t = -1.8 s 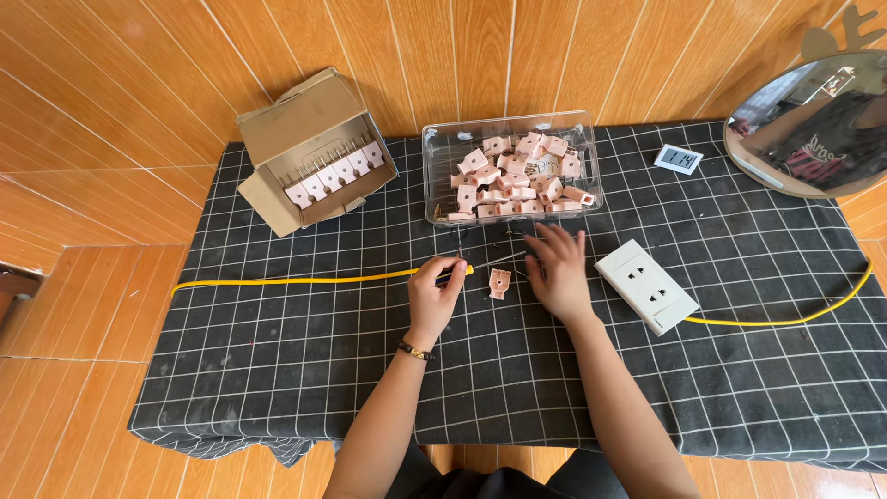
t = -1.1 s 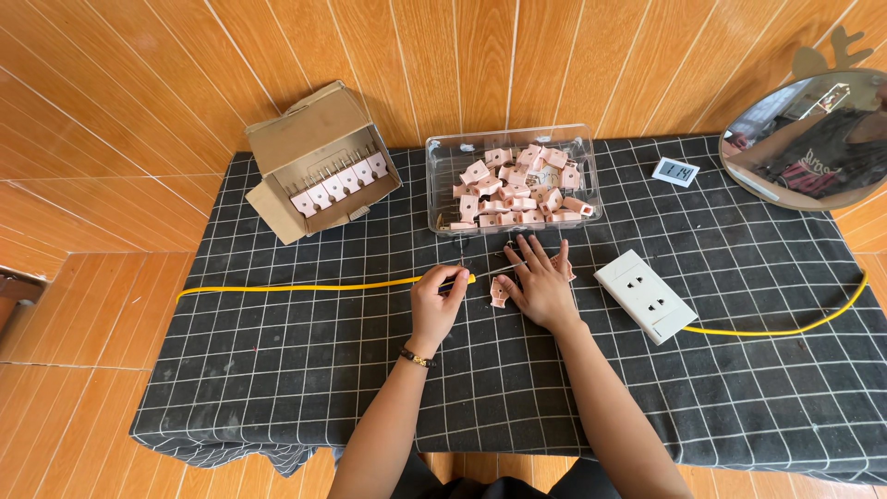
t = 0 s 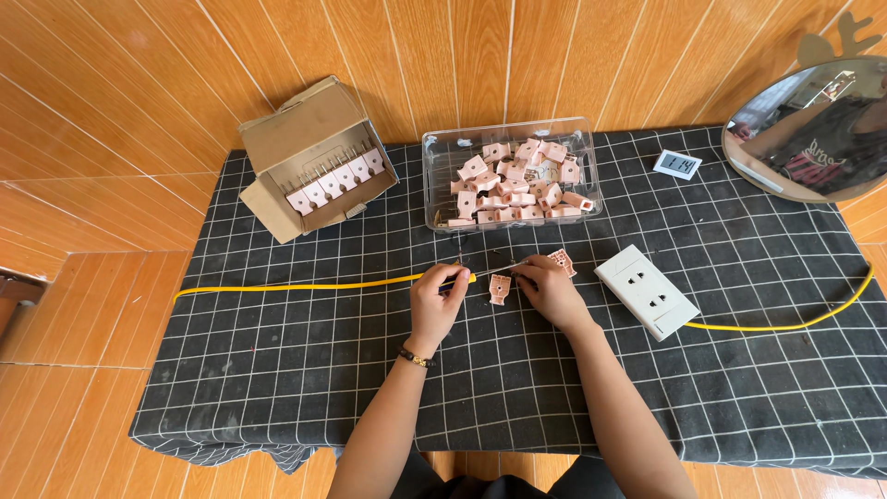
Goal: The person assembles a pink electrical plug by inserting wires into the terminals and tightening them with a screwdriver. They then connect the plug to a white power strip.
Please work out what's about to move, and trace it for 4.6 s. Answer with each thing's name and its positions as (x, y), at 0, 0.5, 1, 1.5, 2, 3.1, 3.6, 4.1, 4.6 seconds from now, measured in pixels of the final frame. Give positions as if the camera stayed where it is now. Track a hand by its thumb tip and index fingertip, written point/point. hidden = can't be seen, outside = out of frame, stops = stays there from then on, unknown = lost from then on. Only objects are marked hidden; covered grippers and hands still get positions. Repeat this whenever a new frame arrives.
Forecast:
right hand: (520, 280)/(513, 271) (537, 252)/(532, 248) (557, 241)/(550, 235) (545, 245)/(540, 232) (539, 252)/(536, 243) (557, 244)/(555, 239) (564, 241)/(560, 236) (557, 247)/(551, 240) (546, 253)/(541, 246)

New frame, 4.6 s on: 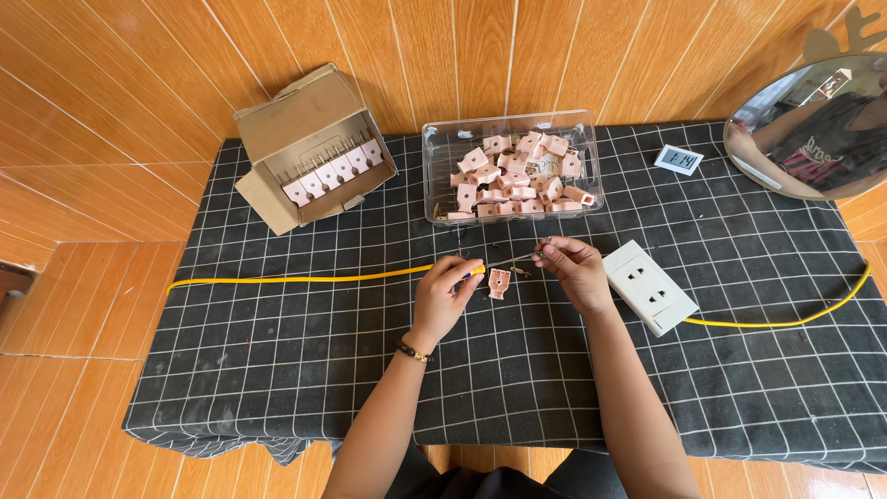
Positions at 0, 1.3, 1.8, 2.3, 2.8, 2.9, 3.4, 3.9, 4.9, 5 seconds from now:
left hand: (478, 275)/(481, 261) (478, 274)/(481, 260) (476, 274)/(481, 264) (478, 272)/(480, 261) (480, 273)/(478, 263) (479, 271)/(476, 266) (469, 263)/(465, 258) (474, 277)/(467, 271) (458, 265)/(461, 254) (463, 269)/(468, 257)

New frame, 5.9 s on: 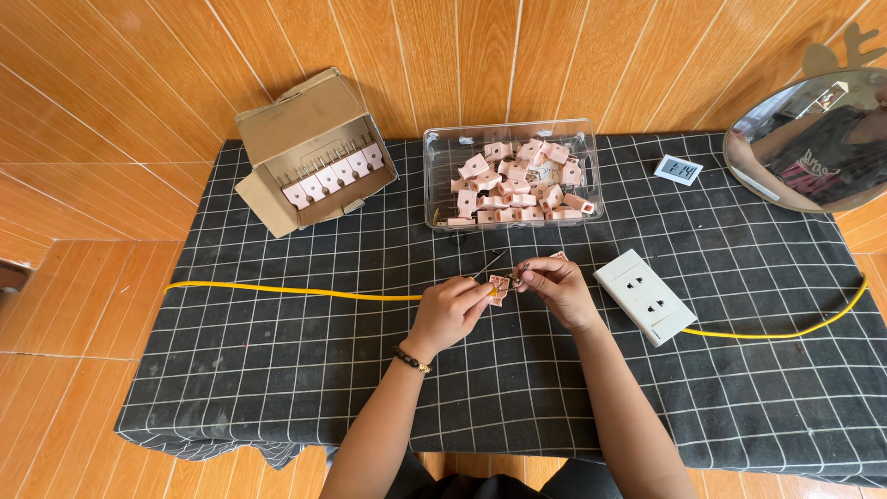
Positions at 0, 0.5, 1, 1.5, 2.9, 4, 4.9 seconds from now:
metal plug pin: (517, 276) (514, 278) (513, 279) (511, 278) (501, 285) (518, 265) (516, 267)
left hand: (486, 295)/(496, 288) (488, 297)/(499, 289) (489, 299)/(499, 292) (490, 300)/(498, 294) (478, 291)/(474, 272) (456, 272)/(455, 271) (455, 274)/(459, 272)
right hand: (523, 273)/(519, 265) (520, 276)/(516, 270) (517, 278)/(513, 272) (517, 278)/(513, 273) (500, 286)/(495, 279) (527, 259)/(520, 253) (519, 262)/(518, 257)

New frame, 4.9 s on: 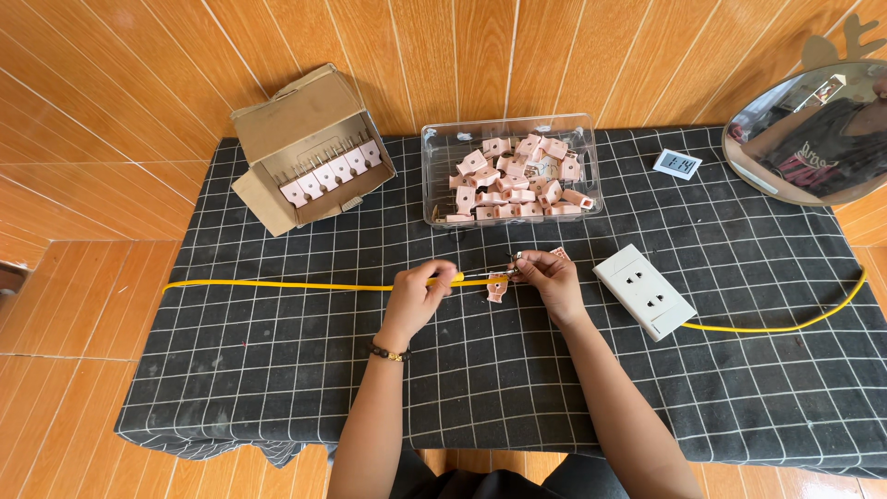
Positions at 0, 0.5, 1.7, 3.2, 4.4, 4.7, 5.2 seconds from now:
left hand: (453, 273)/(457, 271) (463, 276)/(469, 273) (466, 281)/(482, 277) (460, 279)/(478, 272) (482, 294)/(489, 283) stops
right hand: (518, 260)/(516, 255) (521, 258)/(521, 254) (524, 257)/(525, 251) (522, 259)/(524, 254) (510, 266)/(509, 261) (514, 263)/(510, 260) (503, 278)/(505, 272)

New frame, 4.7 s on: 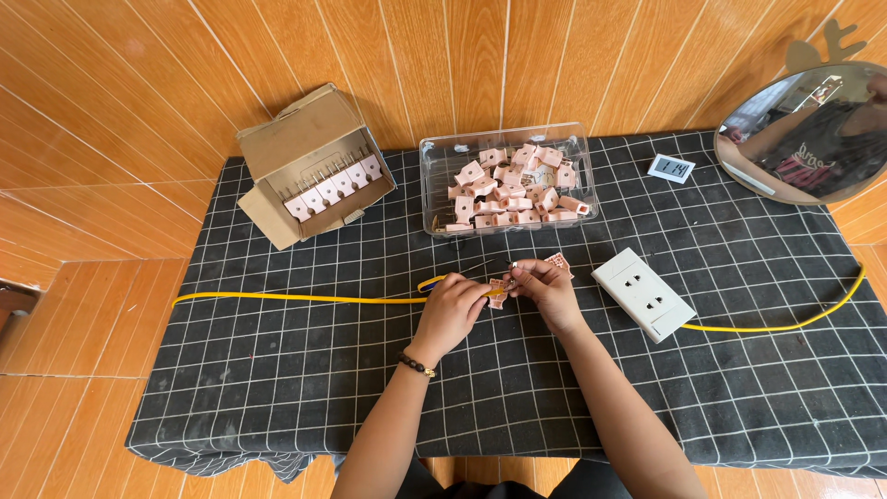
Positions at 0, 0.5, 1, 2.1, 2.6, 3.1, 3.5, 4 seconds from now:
right hand: (513, 269)/(509, 266) (502, 284)/(504, 278) (548, 268)/(545, 262) (521, 267)/(517, 259) (512, 270)/(516, 264) (507, 278)/(509, 278) (506, 279)/(505, 279) (504, 278)/(502, 280)

